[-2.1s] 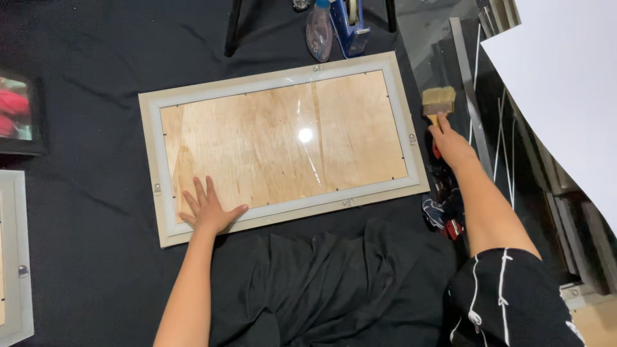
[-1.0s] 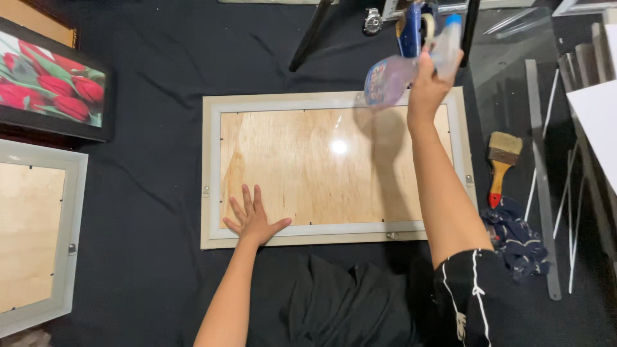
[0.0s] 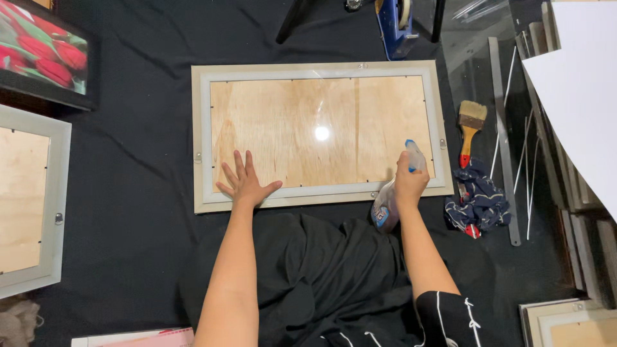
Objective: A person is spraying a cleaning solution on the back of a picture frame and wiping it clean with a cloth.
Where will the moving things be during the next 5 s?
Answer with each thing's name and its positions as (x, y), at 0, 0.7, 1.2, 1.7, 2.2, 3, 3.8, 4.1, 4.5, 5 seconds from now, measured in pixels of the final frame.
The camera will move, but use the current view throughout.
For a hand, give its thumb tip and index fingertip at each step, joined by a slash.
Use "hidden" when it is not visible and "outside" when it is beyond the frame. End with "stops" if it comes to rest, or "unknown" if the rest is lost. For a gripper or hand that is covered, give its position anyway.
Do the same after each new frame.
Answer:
clear spray bottle with blue collar: (392, 195) (358, 196) (323, 187) (351, 26) (344, 39) stops
navy patterned cleaning cloth: (482, 196) (482, 196) (482, 196) (482, 196) (482, 196) (474, 182) (421, 163) (420, 164) (356, 161) (384, 127)
left hand: (283, 183)/(247, 152) (283, 182)/(247, 152) (283, 183)/(247, 153) (282, 180)/(246, 150) (284, 180)/(248, 149) (283, 183)/(245, 151) (283, 184)/(246, 153) (281, 183)/(246, 152) (273, 169)/(246, 158) (224, 145)/(196, 141)
right hand: (402, 155)/(403, 162) (342, 156)/(349, 155) (300, 140)/(305, 144) outside (375, 41)/(383, 30) (474, 196)/(489, 190) (448, 166)/(442, 158) (405, 169)/(414, 153) (347, 171)/(342, 155) (380, 137)/(385, 124)

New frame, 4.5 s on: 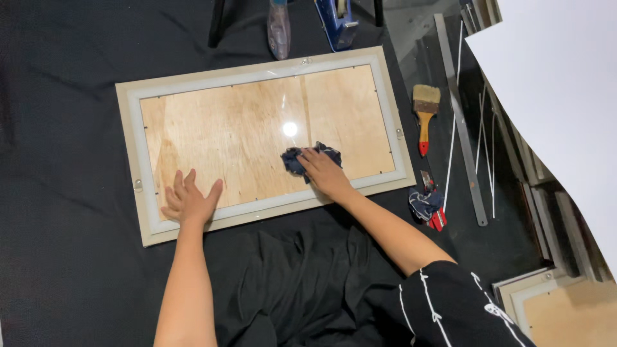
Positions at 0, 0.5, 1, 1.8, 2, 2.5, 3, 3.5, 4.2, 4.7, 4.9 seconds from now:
navy patterned cleaning cloth: (309, 161) (334, 120) (375, 137) (227, 204) (317, 188) (178, 216) (180, 222) (221, 213) (385, 150) (387, 133) (317, 134)
left hand: (223, 182)/(193, 173) (165, 163)/(134, 163) (151, 187)/(128, 189) (144, 190)/(140, 189) (143, 187)/(140, 188) (116, 192)/(135, 188) (117, 187)/(139, 189) (155, 188)/(135, 188) (153, 187)/(131, 188) (146, 189)/(136, 188) (150, 187)/(143, 186)
right hand: (304, 171)/(296, 156) (333, 131)/(337, 116) (378, 152)/(384, 138) (244, 208)/(225, 201) (330, 196)/(317, 188) (183, 228)/(166, 220) (191, 232)/(173, 224) (233, 224)/(217, 216) (376, 160)/(387, 147) (383, 138)/(394, 125) (313, 145)/(318, 128)

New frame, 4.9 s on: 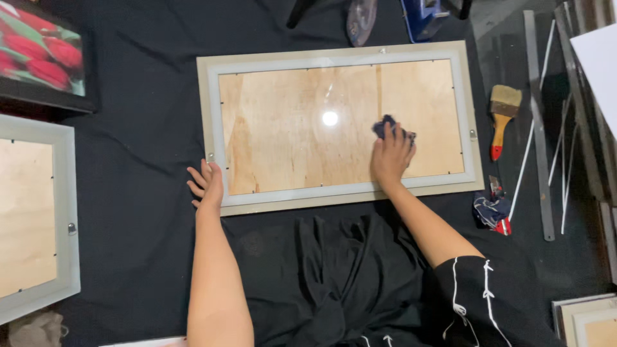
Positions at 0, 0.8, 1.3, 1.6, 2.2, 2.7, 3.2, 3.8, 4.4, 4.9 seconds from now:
navy patterned cleaning cloth: (390, 130) (278, 123) (465, 109) (376, 98) (206, 117) (358, 83) (449, 73) (289, 77) (294, 58) (239, 64)
left hand: (212, 165)/(203, 163) (208, 160)/(199, 154) (203, 158)/(195, 151) (206, 157)/(197, 148) (208, 154)/(197, 146) (207, 157)/(197, 150) (207, 153)/(197, 147) stops
right hand: (379, 140)/(387, 123) (280, 138)/(268, 119) (462, 112)/(472, 100) (367, 110)/(373, 93) (206, 133)/(193, 121) (354, 98)/(346, 84) (428, 81)/(448, 63) (269, 97)/(273, 77) (288, 73)/(281, 58) (232, 75)/(225, 47)

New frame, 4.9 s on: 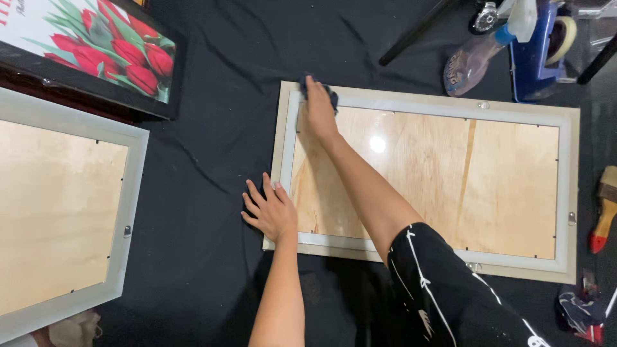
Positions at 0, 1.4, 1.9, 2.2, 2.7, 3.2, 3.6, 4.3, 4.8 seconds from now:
navy patterned cleaning cloth: (318, 94) (565, 116) (553, 116) (491, 114) (328, 95) (326, 128) (514, 144) (560, 163) (359, 147)
right hand: (309, 104)/(309, 77) (564, 124)/(572, 114) (543, 123)/(554, 111) (479, 125)/(485, 108) (325, 111)/(318, 95) (336, 142)/(322, 131) (515, 160)/(516, 143) (560, 172)/(564, 161) (354, 163)/(353, 146)

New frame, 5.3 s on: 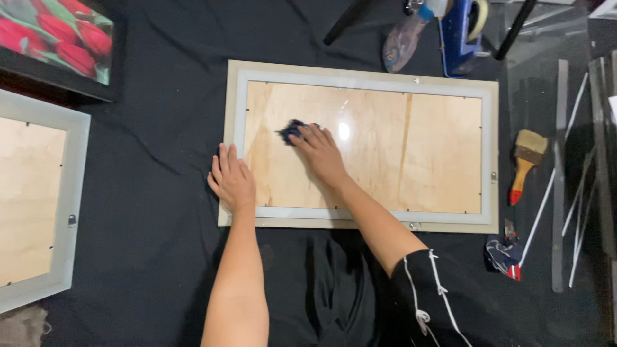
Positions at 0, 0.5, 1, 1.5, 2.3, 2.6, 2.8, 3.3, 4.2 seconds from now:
navy patterned cleaning cloth: (294, 132) (494, 162) (328, 139) (255, 153) (316, 146) (362, 141) (253, 152) (251, 159) (498, 180)
left hand: (239, 161)/(232, 147) (238, 167)/(233, 150) (255, 179)/(239, 160) (233, 180)/(227, 161) (249, 154)/(239, 144) (241, 135)/(242, 140) (233, 127)/(233, 132) (242, 135)/(235, 135) (256, 173)/(237, 136)
right hand: (302, 150)/(291, 137) (489, 174)/(496, 161) (322, 163)/(318, 140) (263, 170)/(248, 163) (320, 162)/(312, 149) (353, 156)/(350, 142) (253, 174)/(242, 160) (242, 183)/(228, 174) (490, 187)/(497, 176)

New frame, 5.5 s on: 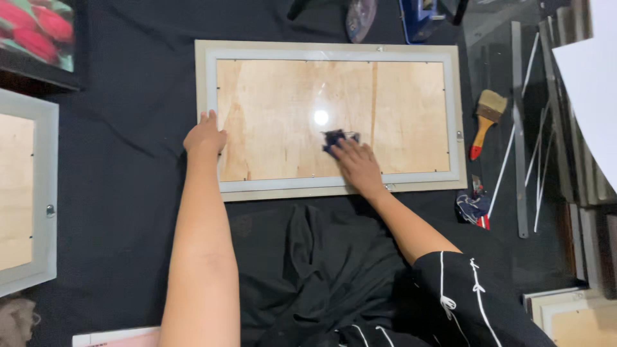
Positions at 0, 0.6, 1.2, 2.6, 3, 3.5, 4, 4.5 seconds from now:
navy patterned cleaning cloth: (338, 142) (406, 140) hidden (356, 173) (281, 174) (441, 152) (424, 155) (407, 149)
right hand: (342, 162)/(331, 146) (395, 157)/(398, 140) (199, 187)/(187, 181) (371, 189)/(353, 184) (287, 194)/(272, 187) (431, 167)/(435, 147) (408, 161)/(425, 152) (397, 163)/(401, 147)

